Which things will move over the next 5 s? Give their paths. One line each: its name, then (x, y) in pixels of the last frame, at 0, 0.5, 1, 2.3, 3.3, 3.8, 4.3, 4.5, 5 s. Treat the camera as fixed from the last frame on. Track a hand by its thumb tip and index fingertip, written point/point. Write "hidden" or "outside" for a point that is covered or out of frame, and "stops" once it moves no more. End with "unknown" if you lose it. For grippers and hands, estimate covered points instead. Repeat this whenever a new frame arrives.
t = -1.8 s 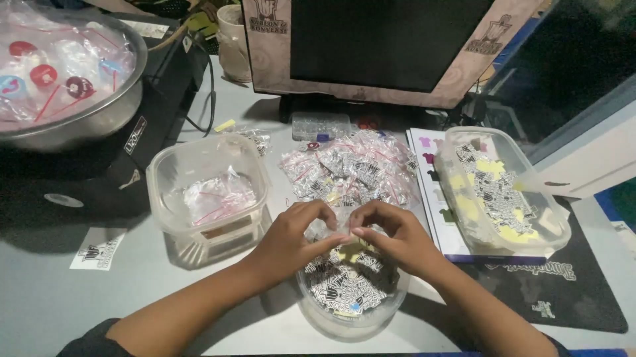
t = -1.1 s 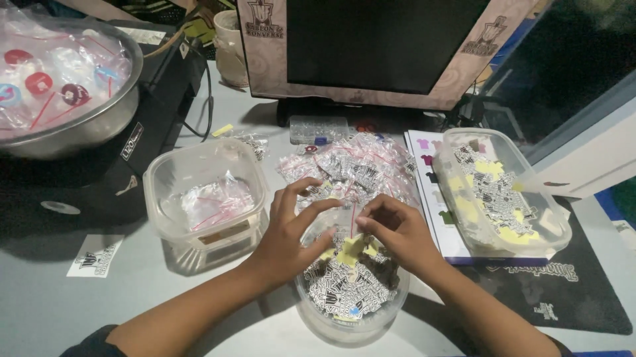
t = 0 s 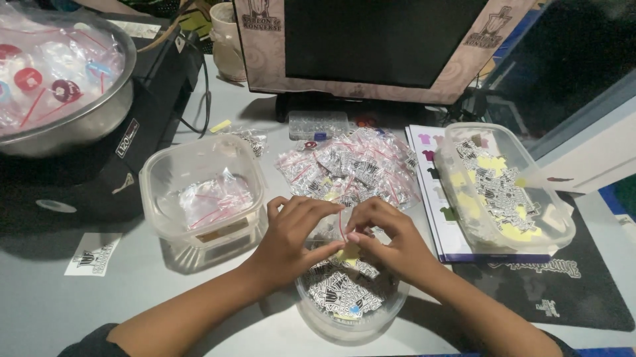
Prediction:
small clear zip bag with red seal: (332, 228) (334, 229) (332, 228) (337, 220) (344, 222) (347, 221) (339, 227) (338, 233) (332, 232)
left hand: (342, 244)/(343, 208) (343, 245)/(346, 211) (346, 249)/(342, 208) (343, 245)/(339, 197) (337, 244)/(337, 221) (339, 240)/(336, 230) (342, 250)/(335, 213) (346, 259)/(345, 219) (344, 251)/(344, 217)
right hand: (350, 237)/(348, 229) (347, 239)/(343, 236) (351, 238)/(348, 230) (372, 222)/(365, 224) (370, 214)/(370, 211) (370, 209)/(372, 209) (364, 226)/(363, 223) (353, 244)/(347, 241) (360, 240)/(350, 231)

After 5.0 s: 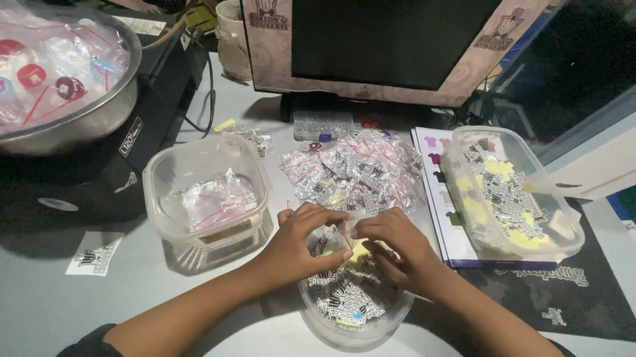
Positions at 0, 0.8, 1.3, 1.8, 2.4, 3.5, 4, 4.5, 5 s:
black-and-white printed label: hidden hidden hidden hidden hidden (369, 219) (359, 223) (352, 237) (349, 238)
left hand: (349, 256)/(350, 222) (347, 255)/(352, 223) (346, 251)/(352, 221) (345, 254)/(351, 220) (341, 249)/(343, 206) (341, 246)/(347, 209) (339, 249)/(351, 213) (341, 255)/(361, 221) (345, 265)/(366, 226)
right hand: (366, 245)/(356, 236) (376, 231)/(373, 219) (357, 256)/(361, 239) (350, 255)/(355, 249) (369, 224)/(354, 216) (367, 228)/(365, 220) (359, 237)/(366, 232) (357, 240)/(357, 218) (354, 247)/(353, 239)

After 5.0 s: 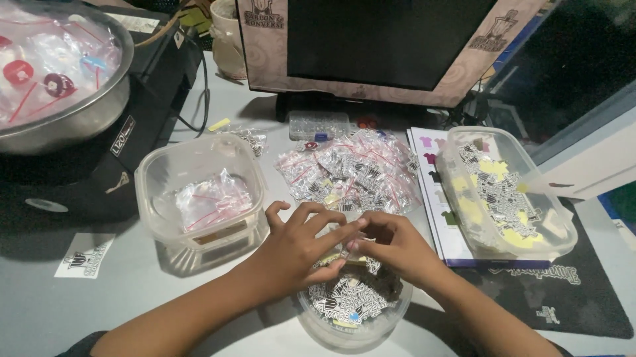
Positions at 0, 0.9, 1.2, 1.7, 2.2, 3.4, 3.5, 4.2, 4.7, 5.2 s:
small clear zip bag with red seal: (343, 241) (338, 242) (348, 255) (334, 231) (330, 227) (340, 240) (341, 240) (346, 249) (343, 244) (334, 230)
black-and-white printed label: (345, 238) (339, 241) (336, 238) (331, 232) (327, 229) (337, 241) (338, 242) (338, 243) (338, 244) (327, 233)
left hand: (341, 264)/(362, 225) (343, 258)/(347, 226) (354, 269)/(359, 236) (347, 252)/(345, 216) (343, 249)/(342, 208) (347, 260)/(348, 221) (347, 261)/(348, 222) (352, 256)/(353, 228) (350, 260)/(345, 222) (346, 251)/(341, 213)
right hand: (349, 246)/(348, 239) (354, 243)/(343, 234) (353, 250)/(363, 249) (359, 230)/(350, 217) (363, 243)/(365, 240) (351, 240)/(350, 234) (351, 243)/(350, 235) (354, 245)/(357, 247) (353, 239)/(346, 230) (369, 218)/(362, 215)

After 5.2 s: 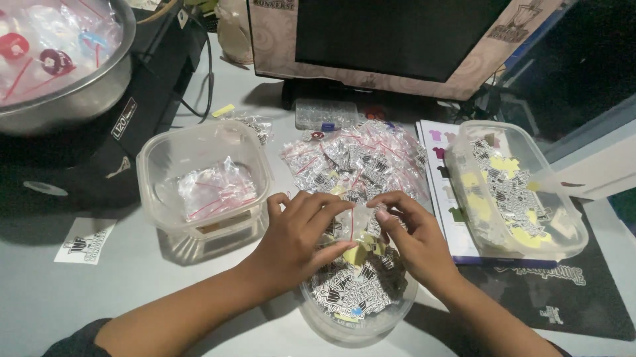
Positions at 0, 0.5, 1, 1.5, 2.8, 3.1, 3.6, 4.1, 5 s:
small clear zip bag with red seal: (342, 224) (348, 237) (354, 242) (349, 235) (347, 224) (347, 226) (347, 224) (349, 235) (339, 227)
black-and-white printed label: (335, 227) (343, 238) (344, 237) (345, 236) (348, 227) (348, 229) (347, 227) (342, 234) (332, 229)
left hand: (354, 246)/(350, 206) (355, 258)/(359, 219) (363, 264)/(363, 221) (361, 259)/(355, 214) (339, 229)/(347, 202) (338, 230)/(345, 200) (338, 221)/(344, 200) (357, 263)/(356, 210) (350, 247)/(352, 206)
right hand: (378, 213)/(370, 209) (359, 235)/(356, 210) (357, 233)/(362, 233) (357, 234)/(359, 226) (366, 226)/(362, 215) (367, 229)/(362, 219) (365, 228)/(361, 219) (356, 237)/(355, 227) (377, 226)/(371, 216)

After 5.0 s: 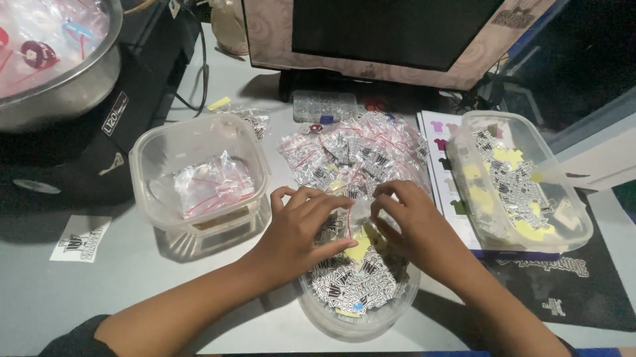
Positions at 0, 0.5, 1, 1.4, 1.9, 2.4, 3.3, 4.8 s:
small clear zip bag with red seal: (339, 223) (338, 221) (343, 225) (349, 227) (356, 242) (348, 233) (345, 235) (349, 225)
black-and-white printed label: hidden (363, 210) (353, 220) (354, 225) (360, 240) (352, 232) (347, 237) (349, 226)
left hand: (350, 243)/(352, 201) (349, 239)/(347, 199) (350, 235)/(349, 204) (355, 240)/(352, 207) (361, 255)/(366, 219) (361, 256)/(359, 203) (345, 233)/(349, 206) (337, 225)/(343, 192)
right hand: (378, 221)/(371, 211) (371, 221)/(379, 213) (362, 229)/(369, 222) (366, 230)/(366, 223) (362, 231)/(365, 231) (358, 230)/(361, 225) (353, 241)/(355, 230) (360, 226)/(368, 223)

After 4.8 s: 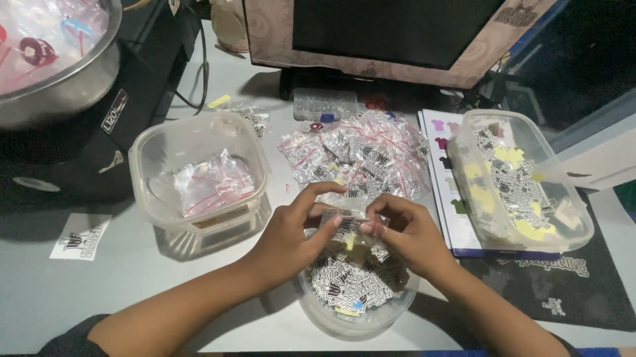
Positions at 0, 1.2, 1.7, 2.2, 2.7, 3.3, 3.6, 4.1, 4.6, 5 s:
small clear zip bag with red seal: (350, 224) (347, 218) (349, 205) (406, 162) (416, 164) (419, 166) (415, 172) hidden hidden hidden
black-and-white printed label: (340, 222) (336, 215) (344, 204) hidden hidden hidden hidden hidden hidden hidden
black-and-white printed label: (350, 225) (347, 219) (352, 205) hidden hidden hidden hidden hidden hidden hidden
small clear zip bag with red seal: hidden hidden hidden hidden hidden (242, 133) (301, 171) (350, 229) (355, 237) (354, 249)
left hand: (338, 224)/(343, 191) (338, 220)/(340, 189) (339, 221)/(336, 186) (232, 140)/(226, 136) (214, 197)/(211, 190) (234, 144)/(226, 141) (298, 177)/(284, 181) (354, 243)/(334, 234) (357, 272)/(359, 204) (361, 278)/(364, 225)
right hand: (360, 226)/(368, 223) (365, 221)/(364, 218) (379, 211)/(376, 201) (396, 173)/(407, 147) (407, 167)/(416, 147) (408, 167)/(418, 150) (404, 175)/(411, 164) (365, 222)/(363, 217) (370, 222)/(366, 224) (371, 227)/(363, 221)

